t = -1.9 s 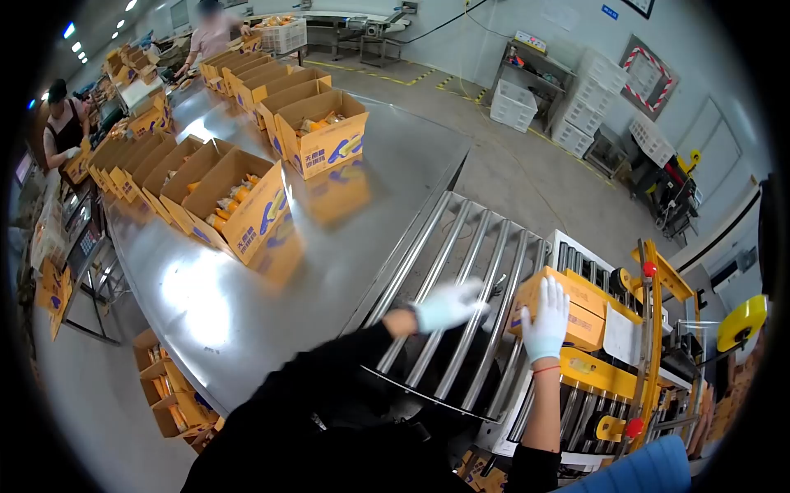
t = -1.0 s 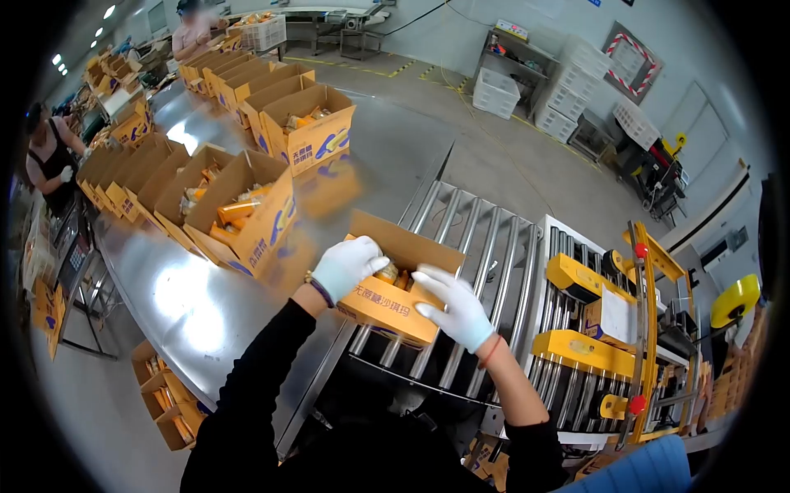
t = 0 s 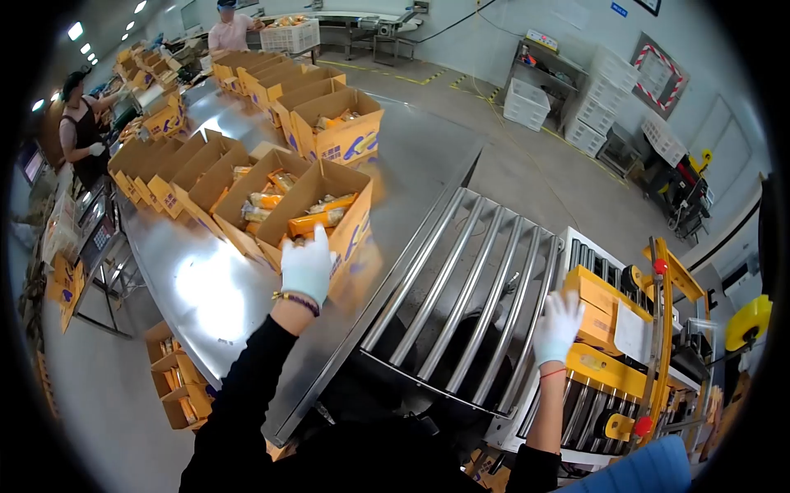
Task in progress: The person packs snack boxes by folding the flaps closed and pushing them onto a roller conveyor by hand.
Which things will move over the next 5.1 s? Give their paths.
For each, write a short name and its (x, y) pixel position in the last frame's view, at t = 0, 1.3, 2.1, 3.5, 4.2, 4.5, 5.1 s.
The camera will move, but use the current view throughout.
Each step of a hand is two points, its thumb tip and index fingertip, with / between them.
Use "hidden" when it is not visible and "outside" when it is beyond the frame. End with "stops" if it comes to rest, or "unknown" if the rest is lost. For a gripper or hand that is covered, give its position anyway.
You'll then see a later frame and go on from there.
orange cardboard snack box: (318, 222) (573, 291) (614, 321) hidden hidden hidden hidden
orange cardboard snack box: (337, 127) (337, 127) (451, 277) (602, 329) hidden hidden hidden
orange cardboard snack box: (259, 200) (259, 200) (259, 200) (325, 246) (388, 279) (460, 282) (597, 310)
orange cardboard snack box: (306, 104) (306, 104) (306, 104) (306, 104) (306, 104) (306, 104) (380, 150)
left hand: (332, 254)/(320, 238) (506, 277)/(502, 256) (429, 275)/(435, 259) (319, 288)/(312, 286) (376, 250)/(360, 235) (438, 244)/(432, 235) (375, 171)/(368, 169)
right hand: (548, 318)/(554, 293) (527, 309)/(549, 276) (463, 331)/(464, 306) (427, 320)/(466, 268) (410, 294)/(441, 239) (468, 338)/(494, 286) (546, 316)/(553, 291)

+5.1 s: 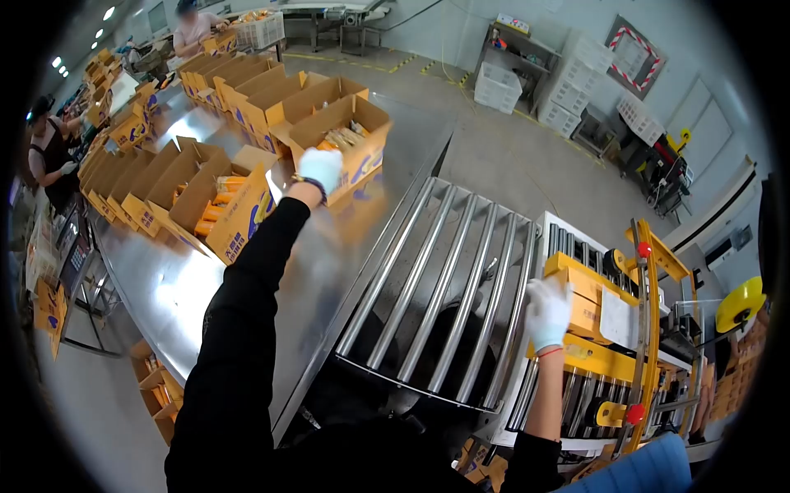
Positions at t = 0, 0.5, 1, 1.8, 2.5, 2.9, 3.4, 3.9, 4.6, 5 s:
orange cardboard snack box: (580, 302) (601, 320) hidden hidden hidden hidden hidden hidden hidden hidden
orange cardboard snack box: (342, 145) (428, 259) (437, 268) (547, 296) (587, 316) hidden hidden hidden hidden hidden
orange cardboard snack box: (226, 210) (226, 210) (226, 210) (246, 214) (427, 274) (477, 276) (571, 310) hidden hidden hidden
orange cardboard snack box: (179, 191) (179, 191) (179, 191) (179, 191) (179, 191) (179, 191) (213, 200) (262, 300) (409, 259) (555, 287)
left hand: (338, 168)/(332, 166) (403, 231)/(406, 224) (427, 220)/(425, 212) (243, 241)/(235, 246) (412, 260)/(402, 233) (469, 249)/(450, 237) (248, 219)/(240, 208) (317, 237)/(313, 246) (417, 229)/(412, 219) (404, 164)/(400, 145)
right hand: (526, 308)/(532, 282) (424, 320)/(432, 294) (459, 332)/(483, 286) (540, 318)/(556, 285) (446, 302)/(451, 261) (481, 317)/(505, 269) (543, 306)/(541, 289) (394, 309)/(395, 272) (466, 310)/(484, 259) (532, 300)/(559, 267)

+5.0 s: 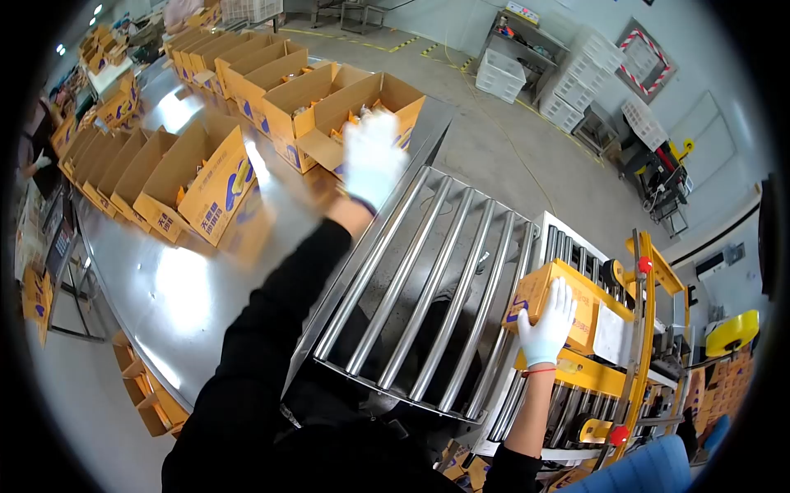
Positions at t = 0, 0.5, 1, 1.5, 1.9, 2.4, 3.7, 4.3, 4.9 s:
orange cardboard snack box: (555, 308) (593, 345) hidden hidden hidden hidden hidden hidden hidden
orange cardboard snack box: (364, 121) (412, 242) (414, 252) (552, 305) (586, 326) (586, 326) hidden hidden hidden
orange cardboard snack box: (309, 113) (309, 113) (309, 113) (309, 113) (356, 145) (401, 295) (601, 359) hidden hidden
orange cardboard snack box: (197, 182) (197, 182) (197, 182) (197, 182) (197, 182) (197, 182) (269, 211) (382, 287) (556, 305)
left hand: (396, 153)/(393, 131) (347, 178)/(347, 168) (390, 197)/(380, 188) (491, 298)/(490, 270) (343, 175)/(340, 176) (381, 276)/(382, 257) (258, 266)/(252, 265) (354, 264)/(351, 236) (477, 287)/(476, 258)
right hand: (526, 311)/(558, 278) (415, 347)/(462, 298) (447, 285)/(490, 239) (501, 303)/(523, 270) (505, 304)/(508, 285) (415, 338)/(421, 298) (458, 374)/(465, 345) (412, 313)/(429, 257) (506, 302)/(532, 271)

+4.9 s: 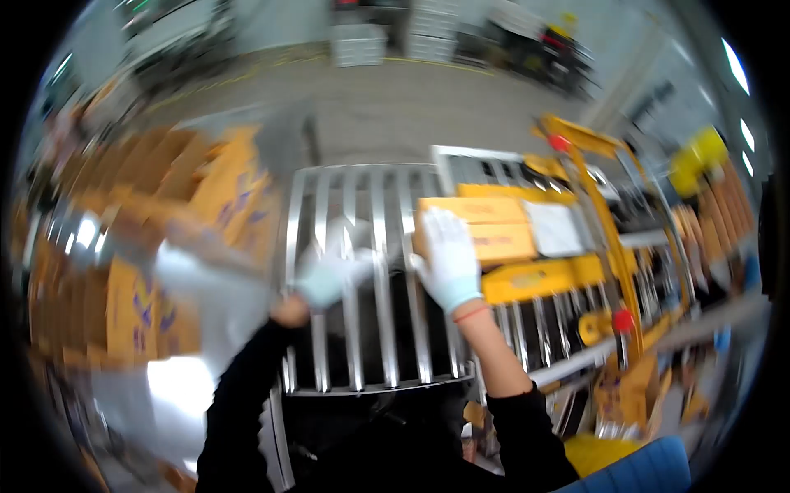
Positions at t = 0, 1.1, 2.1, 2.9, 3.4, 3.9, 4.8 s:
orange cardboard snack box: (235, 191) (304, 268) (500, 235) hidden hidden hidden hidden
orange cardboard snack box: (133, 311) (133, 311) (165, 300) (277, 315) (494, 235) (550, 248) hidden
orange cardboard snack box: (70, 375) (70, 375) (70, 375) (70, 375) (70, 375) (223, 366) (330, 278)
left hand: (376, 259)/(365, 231) (272, 231)/(260, 221) (182, 326)/(179, 336) (241, 282)/(247, 274) (316, 310)/(316, 285) (167, 297)/(172, 281) (330, 238)/(328, 225)
right hand: (420, 255)/(427, 213) (325, 294)/(330, 232) (421, 270)/(421, 238) (324, 360)/(304, 304) (429, 252)/(449, 217) (343, 343)/(336, 304) (388, 302)/(396, 248)

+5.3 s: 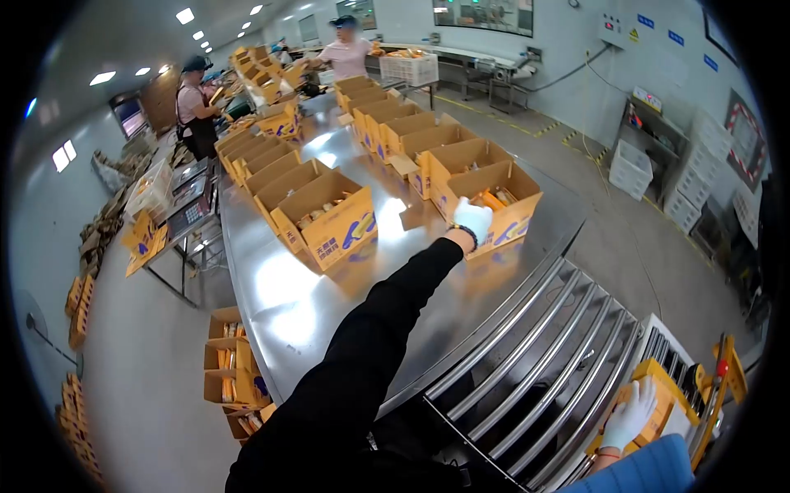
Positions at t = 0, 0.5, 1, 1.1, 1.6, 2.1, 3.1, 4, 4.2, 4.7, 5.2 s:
orange cardboard snack box: (494, 207) (533, 337) (547, 352) (581, 363) (634, 417) (649, 438) hidden hidden hidden hidden hidden
orange cardboard snack box: (327, 219) (327, 219) (327, 219) (327, 219) (324, 222) (487, 345) (622, 373) (683, 469) (683, 469) hidden hidden
orange cardboard snack box: (463, 170) (463, 170) (463, 170) (463, 170) (463, 170) (463, 170) (463, 170) (529, 326) (534, 346) (535, 355) (650, 402)
left hand: (498, 228)/(490, 218) (538, 314)/(520, 316) (557, 307)/(550, 297) (581, 326)/(574, 315) (347, 219)/(343, 217) (444, 350)/(443, 344) (574, 306)/(576, 309) (471, 317)/(484, 315) (497, 341)/(496, 340) (517, 298)/(520, 296) (563, 315)/(564, 294)
right hand: (624, 401)/(635, 383) (538, 382)/(544, 365) (549, 408)/(588, 367) (573, 401)/(615, 364) (623, 412)/(644, 387) (483, 398)/(501, 364) (565, 397)/(612, 366) (526, 385)/(575, 359) (517, 404)/(530, 377) (517, 395)/(554, 367) (617, 400)/(643, 374)

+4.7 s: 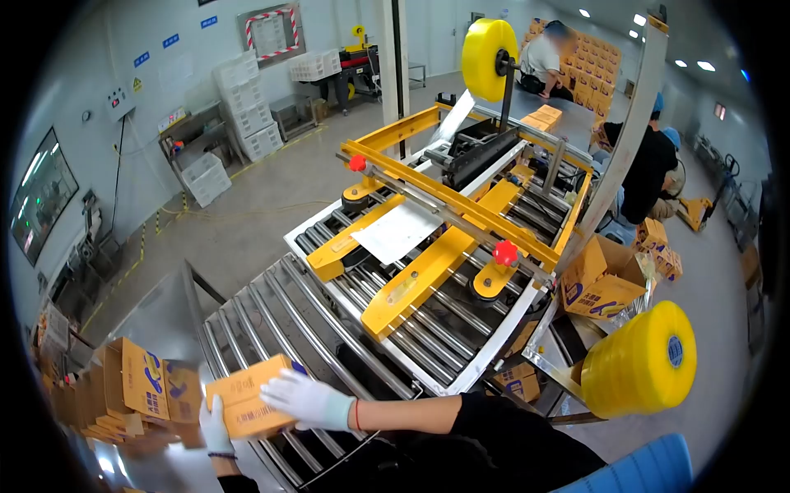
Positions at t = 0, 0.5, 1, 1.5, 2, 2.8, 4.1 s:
orange cardboard snack box: (253, 398) (321, 292) (347, 269) hidden hidden hidden hidden
orange cardboard snack box: (136, 380) (136, 380) (182, 385) (270, 391) (288, 354) (374, 264) hidden
left hand: (210, 395)/(213, 387) (220, 365)/(205, 357) (173, 416)/(172, 409) (213, 419)/(212, 414) (217, 383)/(215, 373) outside outside
right hand: (290, 419)/(260, 388) (325, 312)/(303, 283) (288, 402)/(263, 361) (264, 432)/(245, 420) (300, 404)/(262, 368) (337, 348)/(326, 341) outside

